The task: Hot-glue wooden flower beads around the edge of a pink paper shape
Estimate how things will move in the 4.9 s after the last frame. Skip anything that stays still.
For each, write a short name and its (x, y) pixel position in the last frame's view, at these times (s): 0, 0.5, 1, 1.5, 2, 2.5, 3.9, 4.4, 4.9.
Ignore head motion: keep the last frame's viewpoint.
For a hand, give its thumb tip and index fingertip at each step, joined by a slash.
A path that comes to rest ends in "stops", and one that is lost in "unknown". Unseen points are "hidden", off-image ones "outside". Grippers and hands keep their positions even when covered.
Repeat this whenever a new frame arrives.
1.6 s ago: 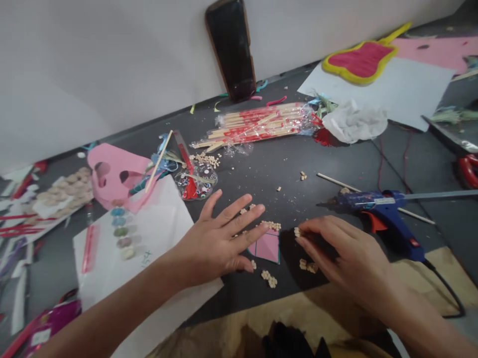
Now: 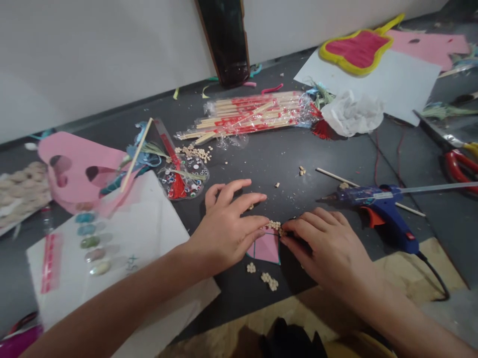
wooden flower bead: (282, 232) (281, 230) (281, 232) (280, 231) (281, 232) (280, 231) (280, 232) (280, 232) (288, 244)
left hand: (261, 226)/(270, 224) (262, 225)/(270, 224) (262, 226)/(269, 223) (262, 226)/(269, 223) (262, 226)/(269, 223) (262, 226)/(269, 223) (261, 227)/(269, 221) (227, 251)/(250, 248) (253, 288)/(260, 270)
right hand: (287, 232)/(287, 235) (285, 232)/(289, 236) (283, 236)/(284, 227) (283, 231)/(282, 229) (284, 233)/(283, 230) (282, 234)/(281, 227) (283, 232)/(280, 228) (281, 235)/(282, 226) (302, 270)/(288, 258)

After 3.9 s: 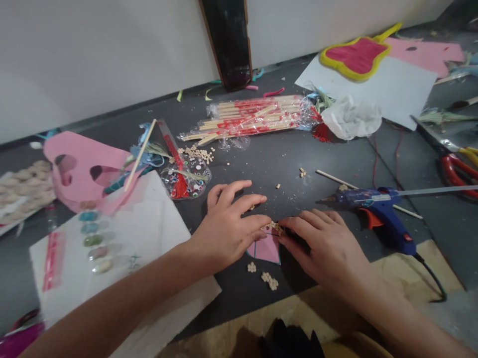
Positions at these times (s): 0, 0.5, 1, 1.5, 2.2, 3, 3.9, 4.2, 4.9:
wooden flower bead: (281, 232) (280, 232) (288, 244) (288, 244) (288, 244) (288, 244) (283, 229) stops
left hand: (262, 227)/(270, 221) (229, 250)/(251, 248) (253, 287)/(260, 269) (230, 274)/(253, 257) (234, 285)/(256, 266) (264, 233)/(276, 228) stops
right hand: (283, 232)/(281, 228) (281, 235)/(282, 227) (302, 269)/(289, 258) (281, 288)/(272, 269) (287, 279)/(278, 267) (295, 239)/(295, 230) (289, 229)/(289, 230) (288, 231)/(284, 221) (287, 229)/(281, 218)

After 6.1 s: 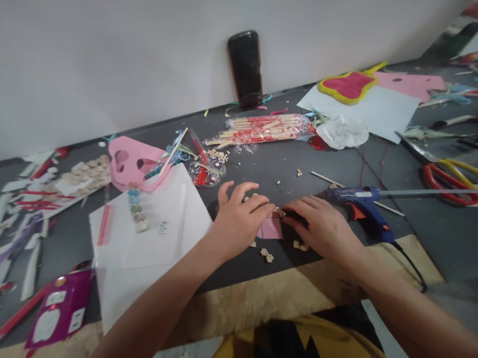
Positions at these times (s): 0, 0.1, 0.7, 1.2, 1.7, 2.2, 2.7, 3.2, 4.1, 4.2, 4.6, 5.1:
left hand: (260, 212)/(274, 207) (249, 207)/(266, 201) (229, 233)/(252, 222) (247, 222)/(255, 217) (262, 215)/(276, 211) (261, 205)/(277, 205) (266, 211)/(278, 211) (272, 212)/(284, 215) (272, 216)/(284, 213) (272, 215)/(284, 212) (278, 216)/(286, 216) (267, 213)/(281, 211)
right hand: (286, 215)/(284, 210) (289, 216)/(288, 210) (294, 256)/(282, 251) (315, 253)/(308, 243) (315, 250)/(308, 242) (284, 250)/(277, 241) (287, 245)/(278, 239) (288, 245)/(280, 241) (287, 240)/(280, 233) stops

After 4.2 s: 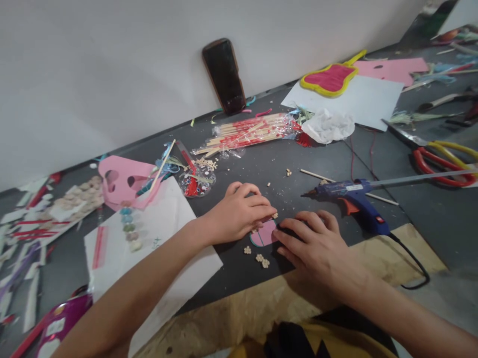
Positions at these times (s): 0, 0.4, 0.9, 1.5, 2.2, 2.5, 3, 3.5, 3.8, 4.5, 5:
wooden flower bead: (299, 248) (299, 248) (299, 248) (299, 248) (304, 260) (291, 280) (270, 269) (280, 251) (278, 260) (238, 261) (242, 233)
blue hot glue gun: (356, 197) (356, 197) (356, 197) (356, 197) (356, 197) (356, 197) (357, 195) (388, 240) (362, 258) (362, 259) (355, 253)
left hand: (264, 219)/(276, 213) (269, 219)/(278, 218) (258, 217)/(272, 213) (240, 247)/(250, 242) (302, 268)/(306, 258) (291, 283)/(295, 279) (266, 275)/(274, 266) (276, 255)/(280, 250) (275, 264)/(280, 256) (238, 267)/(242, 257) (246, 239)/(248, 227)
right hand: (281, 243)/(274, 236) (284, 242)/(275, 236) (283, 242)/(275, 236) (314, 236)/(305, 226) (313, 263)/(305, 266) (347, 250)/(335, 241) (352, 208)/(362, 198) (377, 249)/(358, 239) (363, 268)/(343, 257) (356, 267)/(342, 262) (349, 263)/(336, 260)

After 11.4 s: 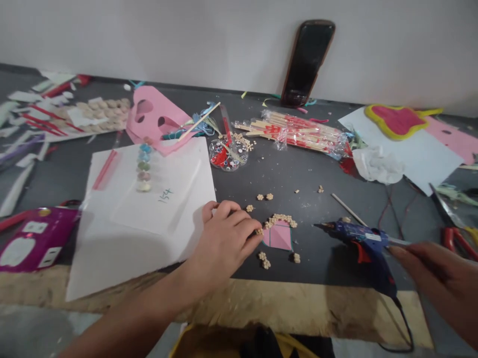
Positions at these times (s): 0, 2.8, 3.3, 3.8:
blue hot glue gun: (370, 247) (380, 219) stops
right hand: (386, 250)/(388, 249) (311, 231)/(310, 209) (278, 224)/(271, 217) (273, 224)/(270, 216)

